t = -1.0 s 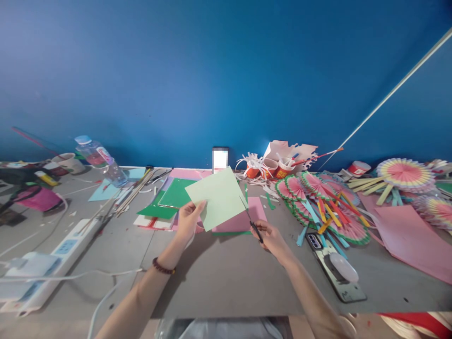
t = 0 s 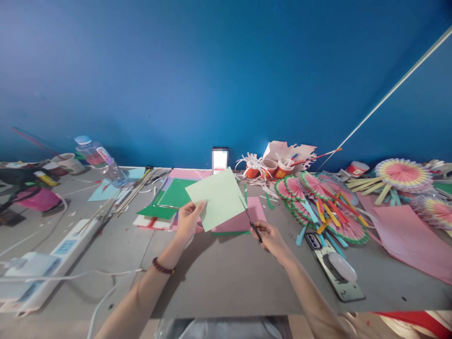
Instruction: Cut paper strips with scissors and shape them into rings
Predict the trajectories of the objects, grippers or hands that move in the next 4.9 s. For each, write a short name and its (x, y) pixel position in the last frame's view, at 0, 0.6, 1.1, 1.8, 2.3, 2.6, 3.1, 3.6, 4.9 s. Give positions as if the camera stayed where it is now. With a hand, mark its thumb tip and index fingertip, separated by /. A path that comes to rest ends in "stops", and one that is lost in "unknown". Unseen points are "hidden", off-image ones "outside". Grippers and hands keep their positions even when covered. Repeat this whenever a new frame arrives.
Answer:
light green paper sheet: (218, 198) (219, 199) (221, 201) (224, 205) stops
left hand: (206, 202)/(206, 200) (206, 203)/(207, 201) (209, 205)/(210, 203) (213, 207)/(211, 210) stops

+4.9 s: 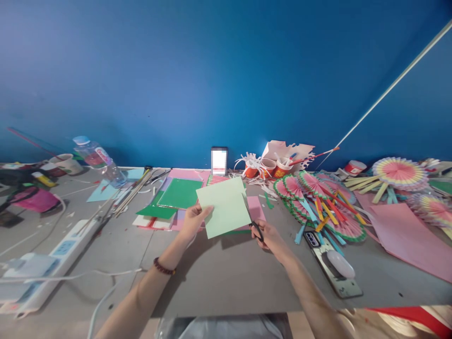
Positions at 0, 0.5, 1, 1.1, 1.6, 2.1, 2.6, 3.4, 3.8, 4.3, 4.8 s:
light green paper sheet: (224, 206) (227, 210) (229, 211) (229, 212) (229, 212) (232, 214) (231, 215) (231, 216) (230, 216) stops

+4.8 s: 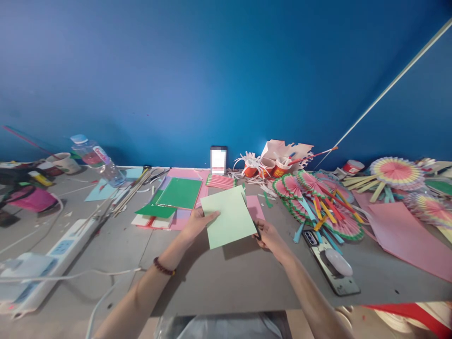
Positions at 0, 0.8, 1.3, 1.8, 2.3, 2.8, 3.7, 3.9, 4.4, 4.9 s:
light green paper sheet: (227, 218) (230, 222) (231, 223) (231, 223) (231, 223) (201, 192) (176, 186) stops
black-handled scissors: (255, 224) (255, 223) (255, 223) (255, 223) (255, 223) (254, 220) (240, 236) (242, 236) (257, 215) (258, 204)
narrow light green paper strip: hidden hidden hidden hidden hidden hidden (232, 216) (224, 213) (217, 215) (200, 211)
left hand: (220, 213)/(221, 211) (222, 217)/(224, 216) (223, 218)/(225, 217) (224, 218)/(225, 217) (224, 218)/(225, 219) (191, 195)/(193, 196) (232, 223)/(232, 223) (227, 216)/(227, 222) (218, 208)/(215, 214) (196, 199)/(197, 209)
right hand: (248, 227)/(250, 229) (248, 226)/(252, 229) (249, 224)/(252, 228) (250, 223)/(251, 229) (250, 223)/(253, 229) (251, 223)/(255, 228) (242, 245)/(244, 245) (243, 249)/(244, 247) (259, 221)/(263, 224) (260, 210)/(262, 211)

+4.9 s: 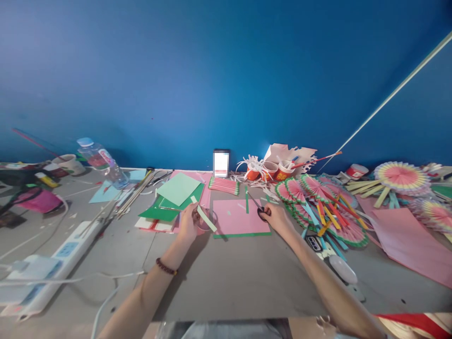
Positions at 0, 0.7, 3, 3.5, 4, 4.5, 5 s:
narrow light green paper strip: (203, 215) (191, 217) (236, 239) (221, 217) (224, 221) (222, 214) (227, 200)
thin roll of white tape: (207, 219) (206, 220) (237, 218) (255, 221) (253, 236) (252, 252) (252, 225)
left hand: (199, 202)/(200, 213) (194, 203)/(191, 214) (236, 234)/(233, 244) (223, 214)/(222, 222) (223, 213)/(220, 218) (221, 211)/(216, 214) (230, 200)/(226, 200)
right hand: (262, 214)/(265, 214) (217, 223)/(214, 227) (237, 223)/(239, 221) (252, 215)/(253, 217) (247, 220)/(249, 220) (231, 231)/(234, 234) (231, 207)/(232, 209)

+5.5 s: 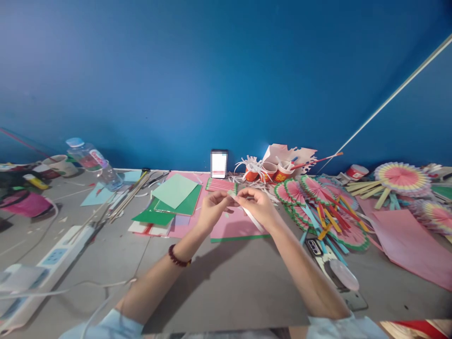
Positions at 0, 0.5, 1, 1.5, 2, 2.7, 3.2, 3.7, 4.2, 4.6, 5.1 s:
thin roll of white tape: (251, 218) (251, 218) (251, 218) (251, 218) (252, 218) (250, 218) (247, 218) (245, 218) (244, 219) (244, 218) (238, 216)
left hand: (235, 196)/(232, 200) (236, 198)/(235, 201) (237, 199)/(236, 201) (238, 199)/(236, 202) (237, 200)/(237, 202) (235, 197)/(237, 202) (232, 193)/(232, 201) (230, 191)/(230, 200) (230, 191)/(231, 200) (232, 192)/(231, 199) (228, 190)/(227, 194)

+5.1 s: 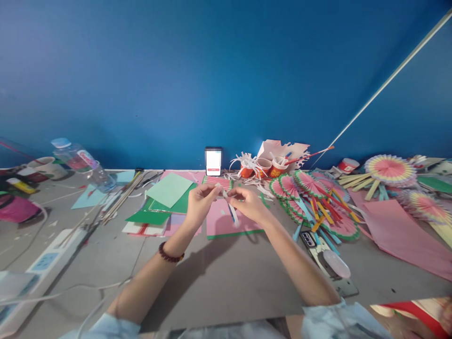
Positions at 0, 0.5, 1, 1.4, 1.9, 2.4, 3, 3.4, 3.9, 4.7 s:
narrow light green paper strip: (221, 190) (221, 189) (224, 188) (222, 189) (222, 185) (227, 187) (225, 185) (225, 191) (225, 188) (228, 183)
thin roll of white tape: (233, 213) (233, 213) (234, 212) (229, 210) (231, 207) (231, 205) (230, 203) (230, 201) stops
right hand: (227, 198)/(227, 199) (225, 197)/(227, 197) (227, 196)/(228, 197) (224, 199)/(224, 195) (226, 197)/(227, 193) (228, 197)/(228, 185) (227, 195)/(228, 197) (229, 194)/(229, 198) (228, 192)/(229, 197) (230, 191)/(228, 191)

